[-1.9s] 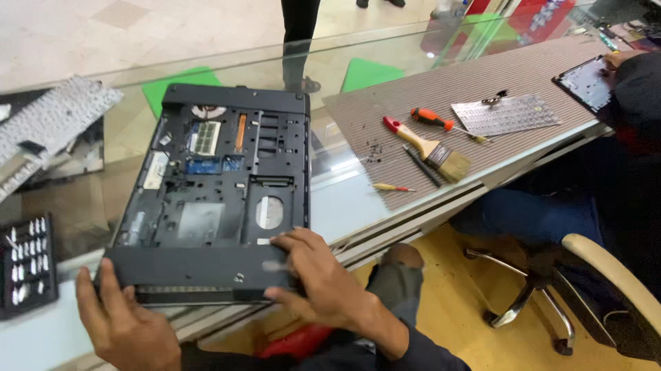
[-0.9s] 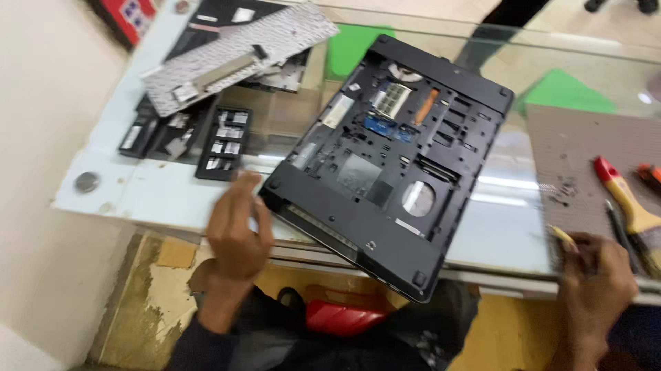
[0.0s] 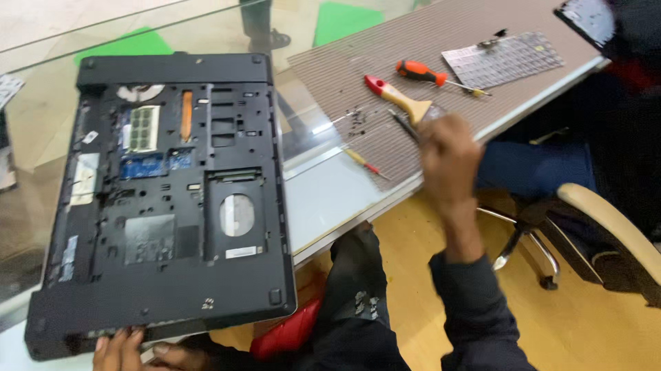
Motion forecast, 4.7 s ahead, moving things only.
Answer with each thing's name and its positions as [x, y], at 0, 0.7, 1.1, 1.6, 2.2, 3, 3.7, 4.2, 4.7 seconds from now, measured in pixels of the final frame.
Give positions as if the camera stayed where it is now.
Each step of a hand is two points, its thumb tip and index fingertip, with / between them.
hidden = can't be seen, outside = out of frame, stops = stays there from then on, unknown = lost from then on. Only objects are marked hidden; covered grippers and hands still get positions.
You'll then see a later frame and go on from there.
flat metal pry tool: hidden hidden [159, 333] [159, 330] [162, 323] [160, 327] outside hidden hidden
left hand: [156, 348]/[141, 331] [266, 338]/[261, 286] [124, 338]/[176, 291] [143, 319]/[185, 295] [146, 314]/[187, 291] [146, 315]/[188, 293] outside/[166, 347] [262, 354]/[292, 358] [256, 356]/[284, 353]
right hand: [425, 122]/[427, 138] [350, 220]/[325, 221] [339, 181]/[335, 164] [355, 83]/[360, 50] [332, 80]/[340, 53] [341, 138]/[337, 99] [362, 116]/[361, 81] [342, 106]/[346, 67] [336, 115]/[332, 85]

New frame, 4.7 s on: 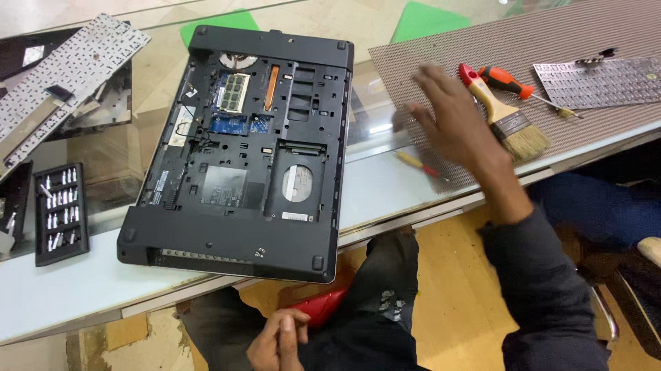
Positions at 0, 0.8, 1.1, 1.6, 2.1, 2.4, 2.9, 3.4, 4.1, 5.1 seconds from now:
black laptop with open underside: [250, 144] [250, 144] [250, 144] [250, 144] [250, 144] [256, 145] [248, 161] [242, 164] stops
flat metal pry tool: hidden hidden hidden hidden hidden [274, 292] [212, 304] [228, 334] [339, 291] [324, 220]
small yellow and red screwdriver: [421, 166] [421, 166] [421, 166] [421, 166] [421, 166] [421, 166] [421, 166] [412, 158] [442, 136] [442, 136]
left hand: [288, 313]/[311, 318] [287, 298]/[318, 298] [285, 297]/[310, 294] [296, 291]/[322, 297] [296, 293]/[312, 297] [278, 285]/[318, 297] [218, 291]/[244, 321] [231, 322]/[260, 348] [341, 292]/[369, 263] [279, 244]/[260, 239]
right hand: [408, 108]/[411, 80] [353, 153]/[348, 154] [350, 152]/[350, 149] [348, 139]/[350, 140] [336, 90]/[352, 76] [311, 60]/[340, 60] [339, 90]/[393, 95] [407, 163]/[424, 159] [404, 239]/[402, 229] [356, 199]/[321, 207]

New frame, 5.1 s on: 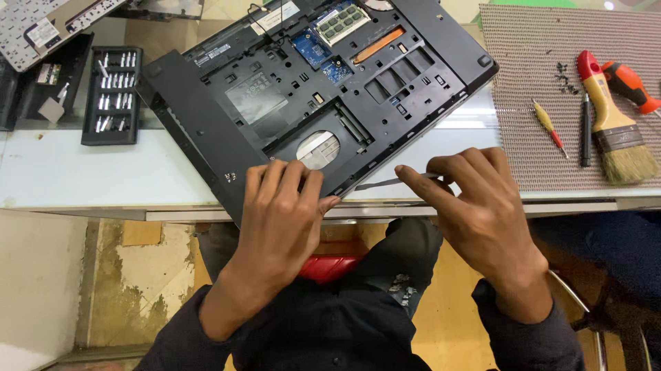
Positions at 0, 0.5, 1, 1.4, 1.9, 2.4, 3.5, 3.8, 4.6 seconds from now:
flat metal pry tool: [398, 181] [398, 179] [374, 185] [380, 183] [375, 192] [370, 201] [372, 200] [377, 205] [367, 218]
left hand: [334, 194]/[316, 183] [326, 196]/[315, 189] [329, 191]/[316, 188] [327, 196]/[319, 186] [288, 231]/[310, 180] [325, 209]/[314, 185] [335, 204]/[319, 180] [341, 200]/[318, 182] [328, 204]/[318, 186]
right hand: [441, 169]/[402, 166] [415, 175]/[393, 166] [381, 182]/[378, 175] [401, 181]/[386, 175] [378, 185]/[364, 176] [400, 198]/[378, 191] [399, 205]/[374, 196] [404, 216]/[380, 202] [368, 224]/[372, 223]

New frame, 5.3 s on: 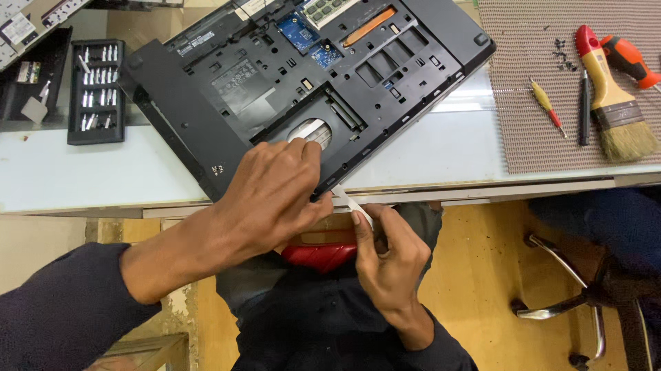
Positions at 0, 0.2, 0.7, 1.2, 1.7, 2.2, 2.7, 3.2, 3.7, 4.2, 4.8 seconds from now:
flat metal pry tool: [357, 210] [355, 209] [352, 206] [351, 208] [354, 207] [358, 224] [352, 199] [347, 200] [350, 192] [331, 206] [338, 199]
left hand: [331, 195]/[314, 168] [331, 195]/[308, 174] [348, 177]/[302, 185] [358, 153]/[352, 154] [350, 162]/[349, 160] [355, 169]/[357, 156] [359, 175]/[360, 150] [360, 175]/[359, 146] [365, 174]/[361, 155] [366, 175]/[363, 153] [368, 173]/[367, 157]
right hand: [358, 215]/[360, 216] [357, 216]/[359, 215] [352, 212]/[364, 234] [354, 210]/[352, 229] [358, 208]/[356, 227] [345, 214]/[345, 238] [355, 204]/[356, 228] [341, 208]/[359, 221] [346, 202]/[357, 216] [327, 220]/[344, 231] [333, 210]/[352, 231]

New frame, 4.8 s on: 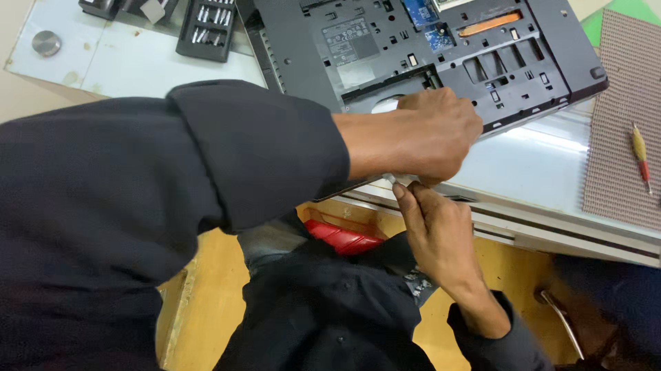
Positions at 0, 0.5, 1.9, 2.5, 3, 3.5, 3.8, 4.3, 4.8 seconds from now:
black laptop with open underside: [411, 62] [408, 63] [404, 62] [405, 59] [405, 59] [405, 59] [397, 68] [398, 68] [432, 80]
flat metal pry tool: [401, 182] [405, 187] [404, 192] [403, 201] [402, 211] [409, 219] stops
left hand: [441, 166]/[444, 151] [426, 154]/[450, 145] [421, 161]/[448, 145] [409, 191]/[438, 164] [356, 217]/[370, 208] [358, 229]/[373, 211] [290, 206]/[279, 172] [318, 206]/[291, 164] [303, 205]/[281, 162]
right hand: [400, 189]/[409, 216] [399, 196]/[412, 213] [393, 197]/[409, 211] [407, 228]/[407, 228] [408, 211]/[406, 192] [559, 156]/[559, 146] [562, 48]/[604, 48] [553, 36]/[577, 53] [617, 56]/[635, 112]

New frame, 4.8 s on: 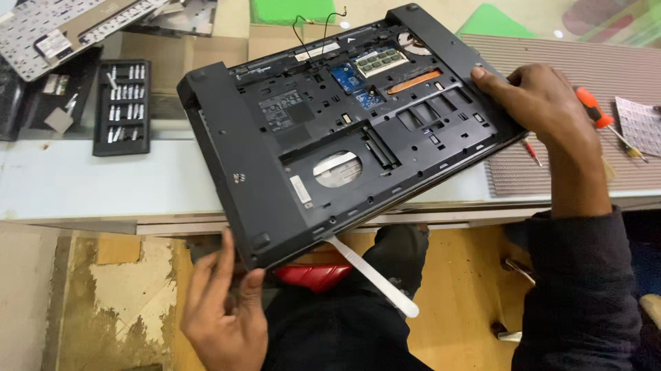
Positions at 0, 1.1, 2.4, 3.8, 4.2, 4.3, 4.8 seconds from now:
black laptop with open underside: [343, 124] [356, 144] [356, 152] [337, 151] stops
flat metal pry tool: [374, 277] [374, 277] [374, 277] [261, 282] [263, 281] [271, 280] [294, 262]
slim dark precision screwdriver: [556, 144] [556, 144] [556, 144] hidden [436, 176] [386, 204] [338, 207]
left hand: [258, 270]/[227, 235] [206, 206]/[196, 180] [180, 231]/[174, 221] [240, 273]/[255, 284] [244, 266]/[256, 283] [251, 266]/[263, 281] [279, 272]/[284, 268]
right hand: [474, 73]/[501, 111] [526, 173]/[527, 188] [506, 195]/[512, 224] unknown

